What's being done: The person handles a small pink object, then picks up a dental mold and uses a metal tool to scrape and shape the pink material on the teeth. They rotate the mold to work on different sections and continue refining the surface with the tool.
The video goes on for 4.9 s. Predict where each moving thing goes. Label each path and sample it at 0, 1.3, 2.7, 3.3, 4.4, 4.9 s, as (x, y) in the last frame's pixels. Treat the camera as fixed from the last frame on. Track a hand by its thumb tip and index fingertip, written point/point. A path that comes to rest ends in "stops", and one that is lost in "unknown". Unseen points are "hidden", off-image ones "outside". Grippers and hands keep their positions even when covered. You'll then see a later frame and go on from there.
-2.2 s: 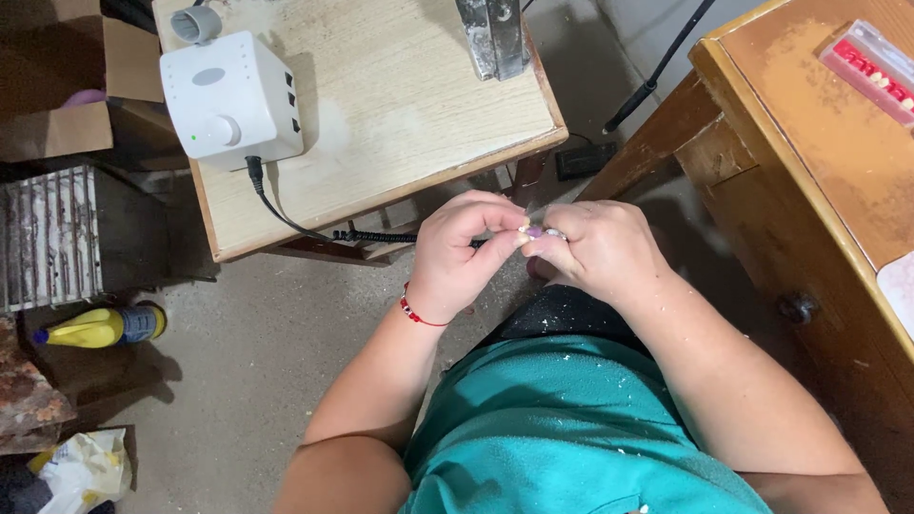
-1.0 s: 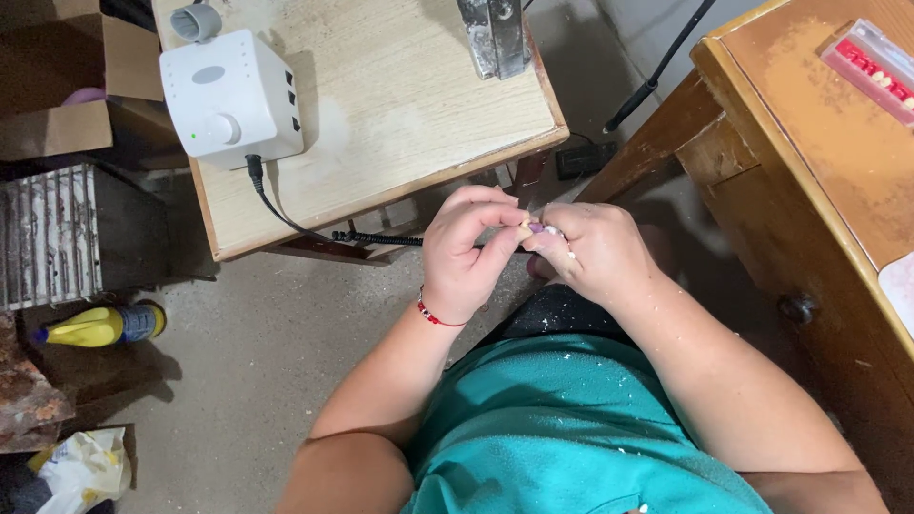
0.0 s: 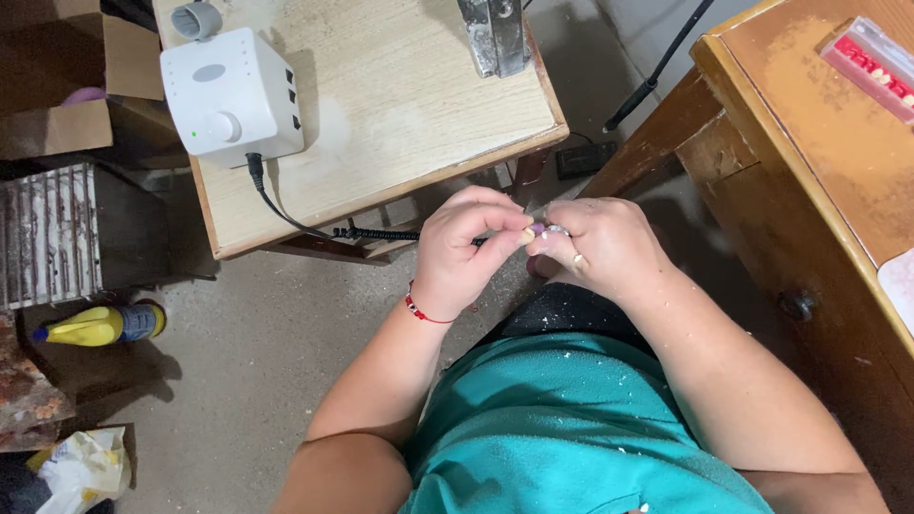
dark rotary handpiece with pink grinding bit: (583, 238) (587, 244) (581, 251) (606, 236) (356, 95) (338, 88)
left hand: (529, 229)/(525, 222) (530, 218)/(525, 209) (536, 241)/(536, 225) (348, 150)/(349, 164) (383, 153)/(380, 148) (630, 332)/(627, 334)
right hand: (527, 243)/(553, 237) (545, 216)/(544, 229) (538, 234)/(538, 241) (556, 227)/(588, 187) (568, 173)/(578, 142) (532, 205)/(545, 185)

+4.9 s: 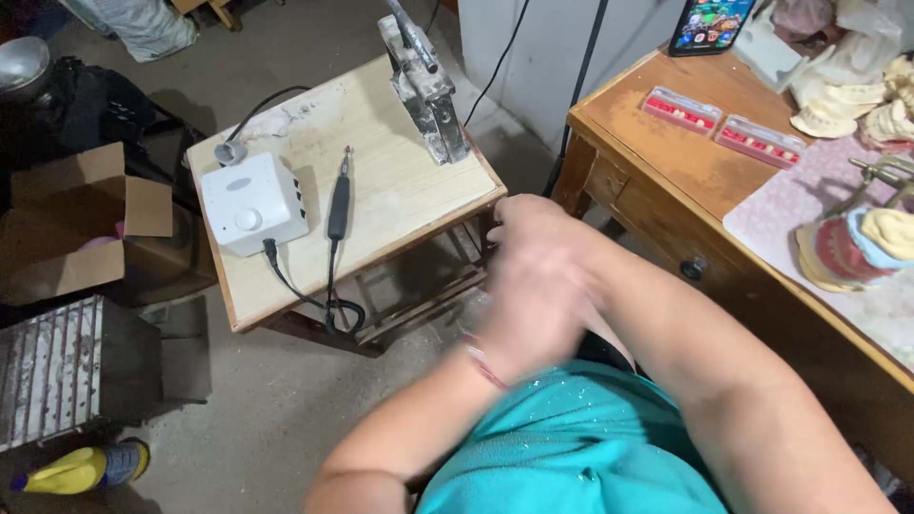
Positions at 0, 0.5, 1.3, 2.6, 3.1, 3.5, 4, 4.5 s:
brass articulator with upper and lower denture molds: (865, 228) (865, 228) (865, 228) (868, 240) (869, 240) (870, 233) (850, 298) (834, 275)
left hand: (569, 287)/(569, 292) (471, 296)/(471, 292) outside outside outside outside outside outside
right hand: (490, 235)/(498, 224) (506, 308)/(503, 291) outside outside outside outside outside outside

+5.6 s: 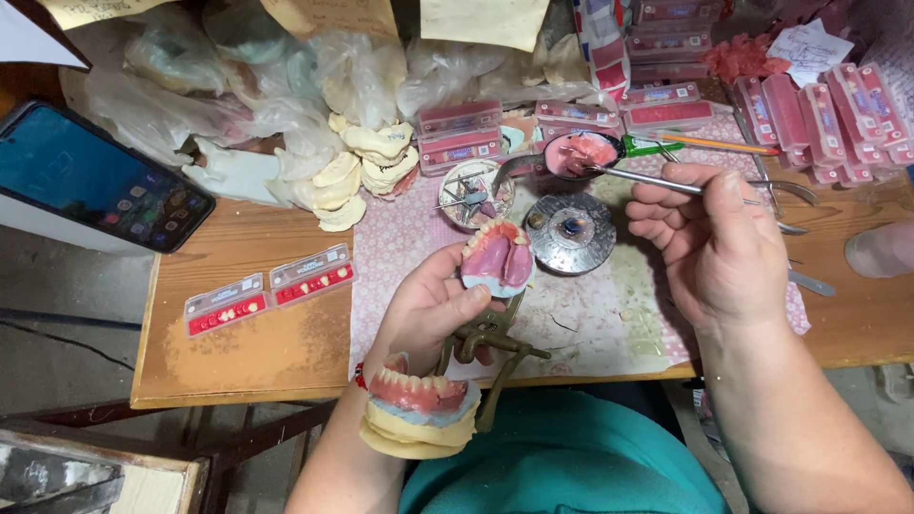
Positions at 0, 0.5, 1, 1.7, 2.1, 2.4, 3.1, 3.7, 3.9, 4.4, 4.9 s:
brass articulator with upper and lower denture molds: (464, 340) (462, 346) (460, 366) (464, 366) (464, 355) (464, 355) (466, 356) (465, 351) (464, 354) (465, 358) (465, 365)
metal wax carving tool: (677, 186) (668, 240) (604, 288) (612, 292) (686, 196) (678, 214) (673, 198) (682, 250) (608, 279) (605, 294) (609, 288)
left hand: (487, 295)/(494, 255) (486, 300)/(493, 250) (485, 304)/(493, 250) (489, 310)/(492, 247) (483, 307)/(488, 252) (484, 308)/(490, 252) (485, 308)/(489, 250) (482, 301)/(484, 248) (480, 306)/(484, 245) (480, 309)/(484, 245) (484, 314)/(488, 251)
right hand: (721, 178)/(671, 173) (733, 229)/(679, 229) (653, 299)/(621, 286) (663, 299)/(631, 288) (728, 190)/(682, 183) (703, 219)/(670, 203) (721, 203)/(671, 179) (744, 261)/(681, 232) (697, 295)/(645, 271) (660, 316)/(633, 297) (658, 307)/(632, 291)

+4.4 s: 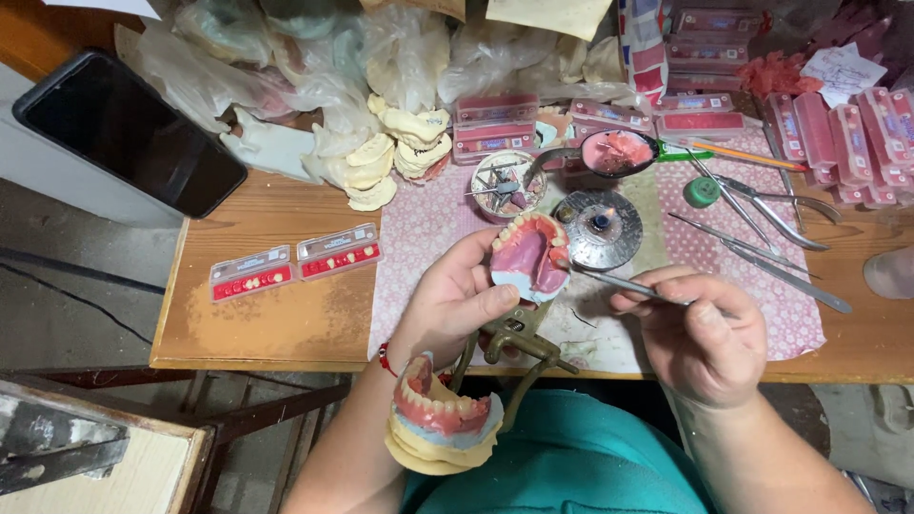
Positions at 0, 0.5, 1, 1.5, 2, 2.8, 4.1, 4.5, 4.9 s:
brass articulator with upper and lower denture molds: (493, 343) (493, 349) (493, 348) (486, 347) (488, 347) (482, 333) (483, 335) (503, 317) (501, 274)
metal wax carving tool: (640, 288) (644, 284) (640, 292) (644, 281) (649, 278) (712, 244) (777, 209) (693, 256) (686, 252)
left hand: (514, 294)/(519, 234) (517, 299)/(521, 240) (517, 298)/(520, 239) (512, 300)/(528, 237) (513, 300)/(524, 239) (499, 284)/(497, 229) (498, 284)/(487, 221) (499, 272)/(467, 216) (484, 252)/(454, 206)
right hand: (695, 313)/(669, 293) (692, 305)/(667, 288) (691, 315)/(667, 299) (694, 299)/(673, 283) (698, 295)/(676, 280) (752, 237)/(706, 235) (802, 244)/(774, 210) (715, 264)/(709, 258) (652, 323)/(630, 305)

